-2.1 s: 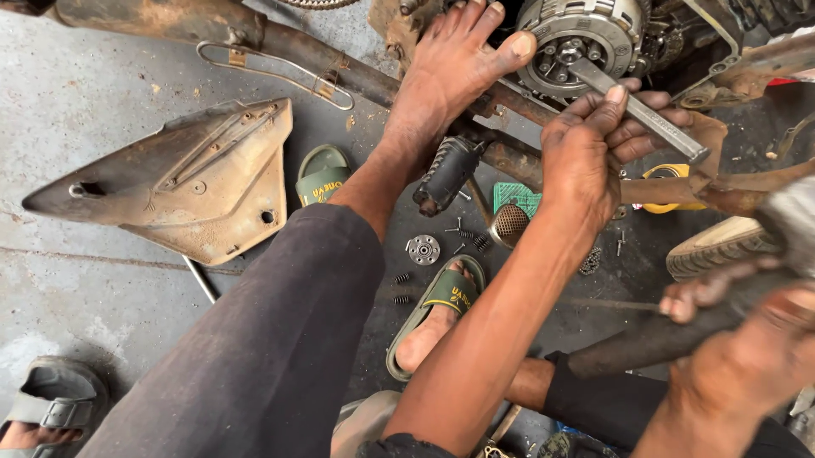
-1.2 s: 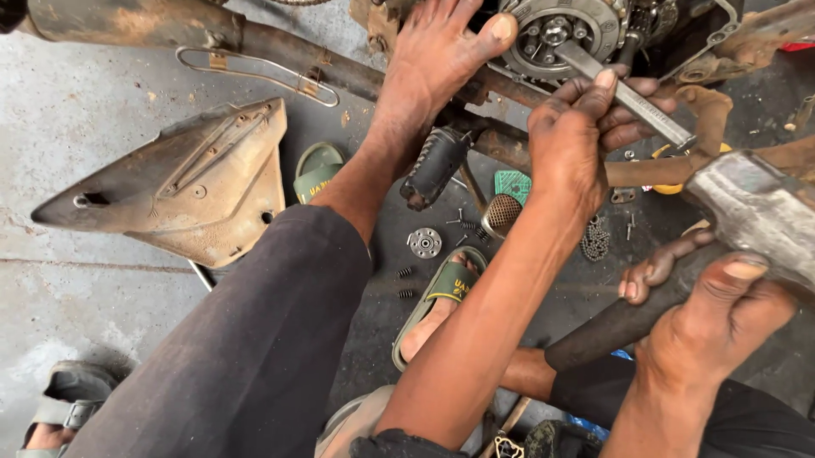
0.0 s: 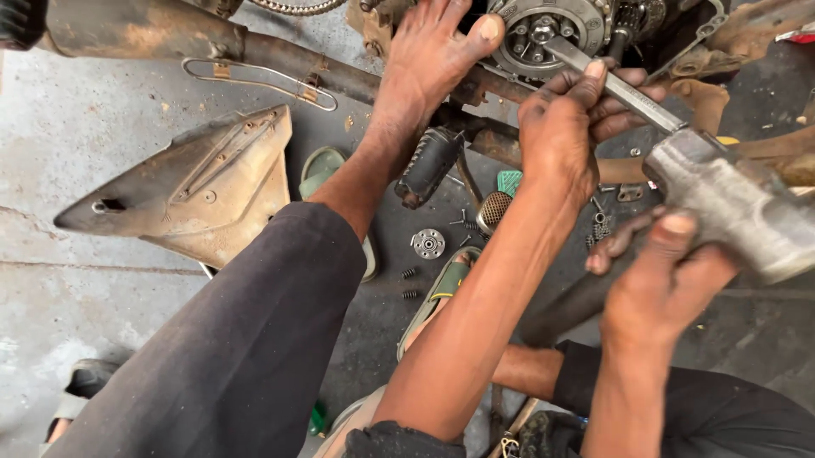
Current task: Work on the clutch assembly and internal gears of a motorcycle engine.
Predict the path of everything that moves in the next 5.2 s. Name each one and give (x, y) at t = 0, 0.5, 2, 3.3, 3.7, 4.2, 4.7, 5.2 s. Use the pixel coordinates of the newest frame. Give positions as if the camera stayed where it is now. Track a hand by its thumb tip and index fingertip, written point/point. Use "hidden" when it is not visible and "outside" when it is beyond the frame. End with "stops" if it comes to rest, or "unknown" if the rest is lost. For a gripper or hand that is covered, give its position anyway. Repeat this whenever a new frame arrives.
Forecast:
flat steel chisel: (615, 84) (608, 94) (600, 102) (598, 124) (599, 120) (604, 122) (603, 123) (607, 117)
sledgehammer with dark handle: (675, 232) (695, 258) (650, 250) (658, 262) (645, 265) (641, 264) (636, 264) (658, 267)
left hand: (593, 63)/(610, 67) (591, 67)/(604, 75) (589, 80)/(601, 87) (598, 101)/(603, 109) (603, 100)/(606, 108) (613, 107)/(611, 108) (609, 107)/(608, 108) (608, 100)/(611, 98)
right hand: (707, 225)/(679, 229) (699, 227)/(663, 225) (679, 238)/(620, 235) (684, 250)/(626, 251) (684, 251)/(623, 252) (677, 252)/(620, 253) (673, 251)/(617, 252) (689, 260)/(625, 253)

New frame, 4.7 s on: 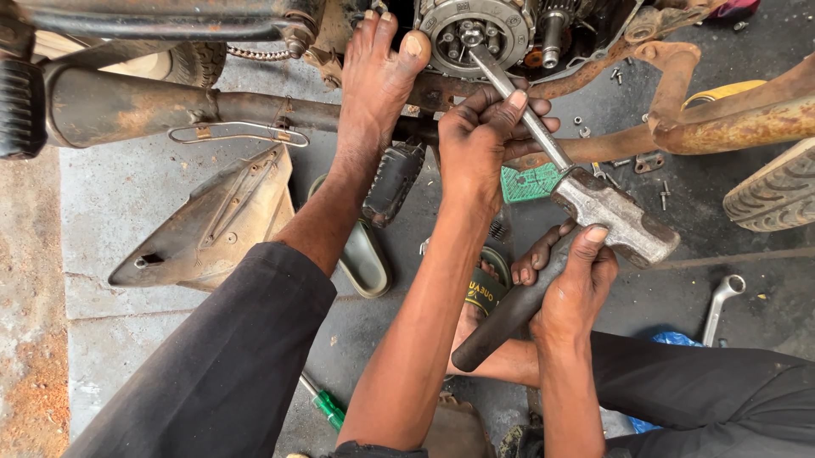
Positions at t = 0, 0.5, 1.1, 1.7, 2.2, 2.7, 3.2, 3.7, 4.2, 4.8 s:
sledgehammer with dark handle: (576, 247) (592, 247) (584, 250) (594, 246) (580, 242) (598, 244) (604, 247) (620, 252) (588, 256) (593, 253)
right hand: (601, 230)/(562, 236) (612, 237)/(567, 236) (600, 241)/(563, 232) (611, 237)/(573, 235) (593, 235)/(556, 233) (623, 236)/(581, 229) (627, 240)/(580, 231) (656, 261)/(596, 248) (591, 237)/(557, 238) (615, 241)/(573, 238)

